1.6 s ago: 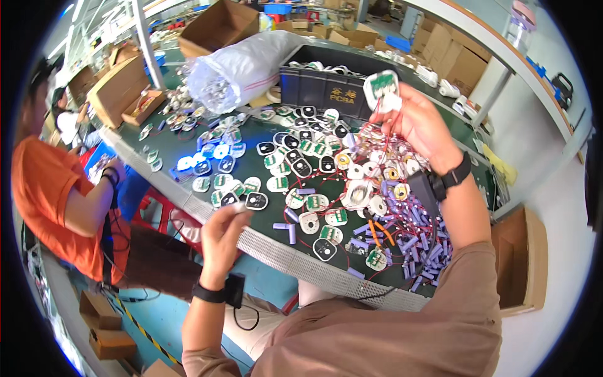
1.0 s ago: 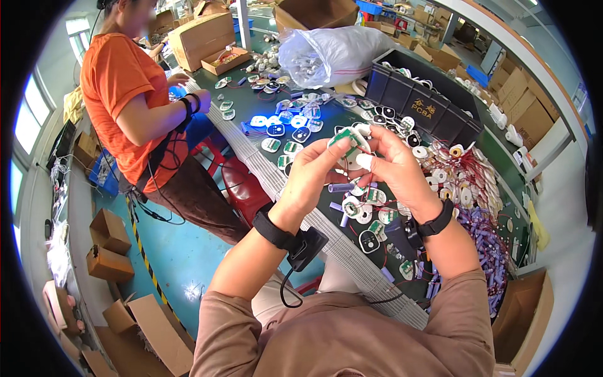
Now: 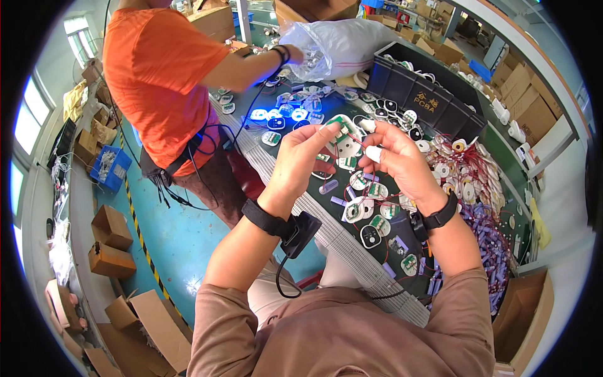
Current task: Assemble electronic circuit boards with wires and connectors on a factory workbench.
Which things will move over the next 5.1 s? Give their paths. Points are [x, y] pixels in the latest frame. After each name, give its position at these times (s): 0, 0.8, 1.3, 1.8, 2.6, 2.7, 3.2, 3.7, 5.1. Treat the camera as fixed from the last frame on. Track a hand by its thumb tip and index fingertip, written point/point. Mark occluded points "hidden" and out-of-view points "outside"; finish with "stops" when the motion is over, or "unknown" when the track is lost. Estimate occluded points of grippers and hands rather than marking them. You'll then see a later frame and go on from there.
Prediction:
white circuit board assembly with wired battery and disc: [343, 136] [337, 137] [327, 135] [312, 142] [174, 214] [166, 215] [108, 258] [74, 251] [36, 201]
left hand: [332, 123]/[339, 136] [326, 126]/[331, 138] [318, 124]/[324, 135] [300, 133]/[308, 143] [155, 215]/[166, 214] [147, 216]/[156, 216] [91, 258]/[97, 255] [68, 251]/[69, 245] [35, 200]/[36, 202]
right hand: [373, 149]/[365, 127] [371, 153]/[364, 132] [368, 157]/[358, 140] [358, 170]/[348, 159] [218, 243]/[214, 240] [213, 244]/[209, 243] [140, 259]/[142, 260] [96, 192]/[98, 194] [55, 173]/[55, 175]

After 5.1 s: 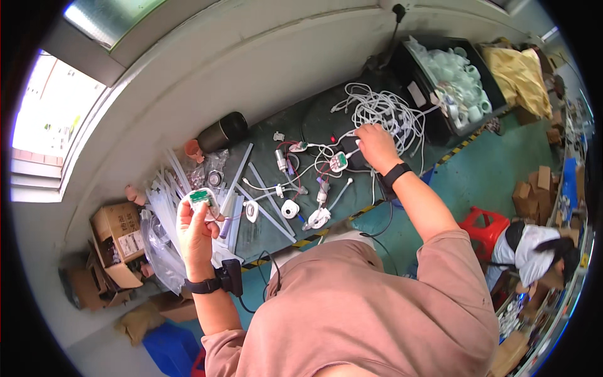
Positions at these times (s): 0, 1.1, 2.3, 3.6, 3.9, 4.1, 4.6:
white circuit board assembly with wired battery and disc: [201, 202] [335, 126] [338, 129] hidden [345, 127] stops
white charging cable: [356, 135] [393, 76] [398, 79] [405, 87] stops
left hand: [200, 203]/[199, 194] [347, 124]/[343, 120] [350, 125]/[346, 122] unknown
right hand: [364, 141]/[361, 137] [372, 119]/[366, 115] [376, 124]/[370, 119] stops

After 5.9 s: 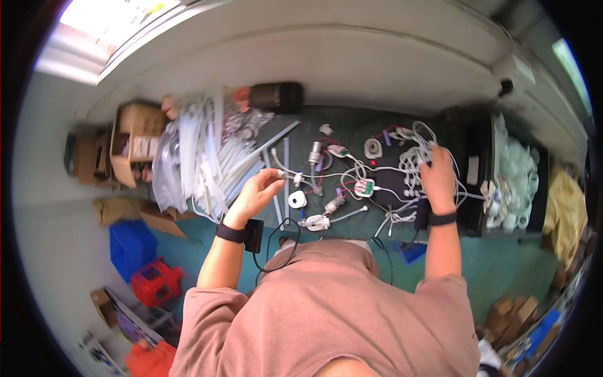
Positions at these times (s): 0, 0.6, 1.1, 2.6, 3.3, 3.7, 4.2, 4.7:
left hand: [283, 184]/[283, 177] [193, 289]/[193, 283] [174, 315]/[174, 314] [141, 333]/[143, 335] [149, 339]/[151, 342] [159, 343]/[165, 349] [159, 343]/[164, 348] [151, 353]/[154, 356]
right hand: [426, 164]/[435, 147] [207, 290]/[202, 282] [164, 261]/[161, 257] [125, 320]/[126, 319] [127, 321]/[130, 322] stops

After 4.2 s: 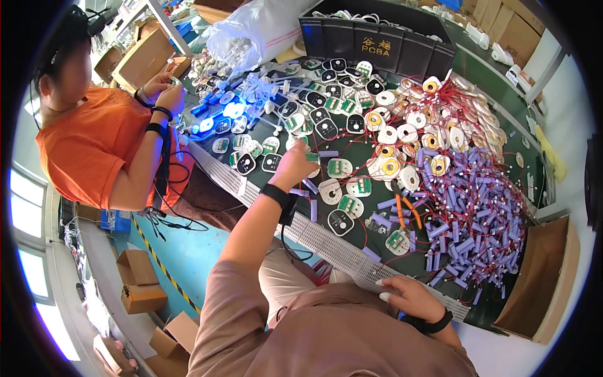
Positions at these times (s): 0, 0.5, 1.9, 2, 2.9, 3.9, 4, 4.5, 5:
white plate with green circuit board: [310, 164] [294, 130] hidden hidden hidden hidden hidden hidden hidden
white circuit board plate with wired battery: hidden hidden hidden hidden hidden [355, 136] [346, 126] [322, 108] [317, 94]
left hand: [317, 166]/[304, 147] [305, 129]/[294, 114] [318, 103]/[316, 91] [311, 99]/[308, 87] [363, 238]/[371, 229] [355, 144]/[353, 141] [345, 131]/[345, 128] [313, 95]/[325, 100] [309, 92]/[311, 87]
right hand: [386, 297]/[384, 284] [386, 294]/[383, 278] [392, 276]/[389, 263] [393, 276]/[388, 263] [404, 265]/[401, 253] [446, 254]/[446, 238] [453, 249]/[455, 233] [442, 243]/[442, 231] [439, 239]/[437, 229]

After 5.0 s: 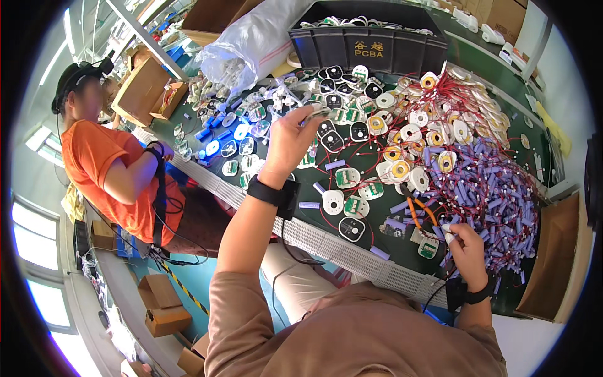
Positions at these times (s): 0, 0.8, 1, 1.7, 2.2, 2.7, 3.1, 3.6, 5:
white circuit board plate with wired battery: [317, 110] [355, 138] [341, 132] [360, 163] [385, 219] [370, 209] [364, 216] [356, 216] [406, 242]
white and yellow disc with red wire: hidden [386, 169] [389, 187] [389, 178] hidden hidden hidden hidden hidden
left hand: [308, 110]/[309, 104] [346, 142]/[347, 138] [331, 136]/[334, 132] [341, 161]/[350, 157] [374, 218]/[379, 214] [355, 211]/[363, 206] [351, 216]/[359, 212] [343, 217]/[353, 212] [394, 243]/[408, 236]
right hand: [452, 237]/[449, 227] [394, 181]/[391, 165] [402, 199]/[398, 188] [399, 211]/[400, 177] [393, 232]/[388, 220] [437, 181]/[433, 175] [524, 94]/[512, 76] [485, 132]/[480, 116] [428, 268]/[420, 264]

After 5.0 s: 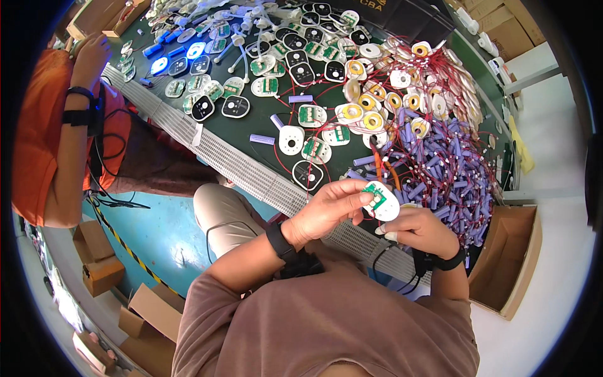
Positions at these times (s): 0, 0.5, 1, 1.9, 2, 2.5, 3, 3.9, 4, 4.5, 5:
white circuit board plate with wired battery: [381, 201] [391, 232] [390, 237] [393, 242] [393, 235] [370, 210] [372, 204] [363, 187] [364, 185] [365, 187] [367, 198]
white and yellow coil disc with red lead: [411, 210] [381, 167] [418, 151] [401, 191] [393, 195] [394, 194] [388, 196] [384, 202] [385, 198] hidden hidden
left hand: [368, 200]/[382, 194] [383, 240]/[395, 228] [380, 242]/[391, 228] [380, 248]/[393, 235] [380, 242]/[392, 228] [366, 218]/[373, 203] [365, 211]/[374, 197] [348, 175]/[361, 172] [348, 173]/[362, 173] [350, 177]/[365, 175] [355, 188]/[367, 188]
right hand: [393, 233]/[385, 228] [468, 169]/[443, 127] [440, 159]/[439, 134] [410, 225]/[407, 211] [417, 208]/[416, 195] [409, 186]/[403, 176] [397, 183]/[394, 174] [406, 164]/[395, 166] [408, 164]/[394, 166] [394, 173]/[392, 148] [394, 172]/[393, 162]

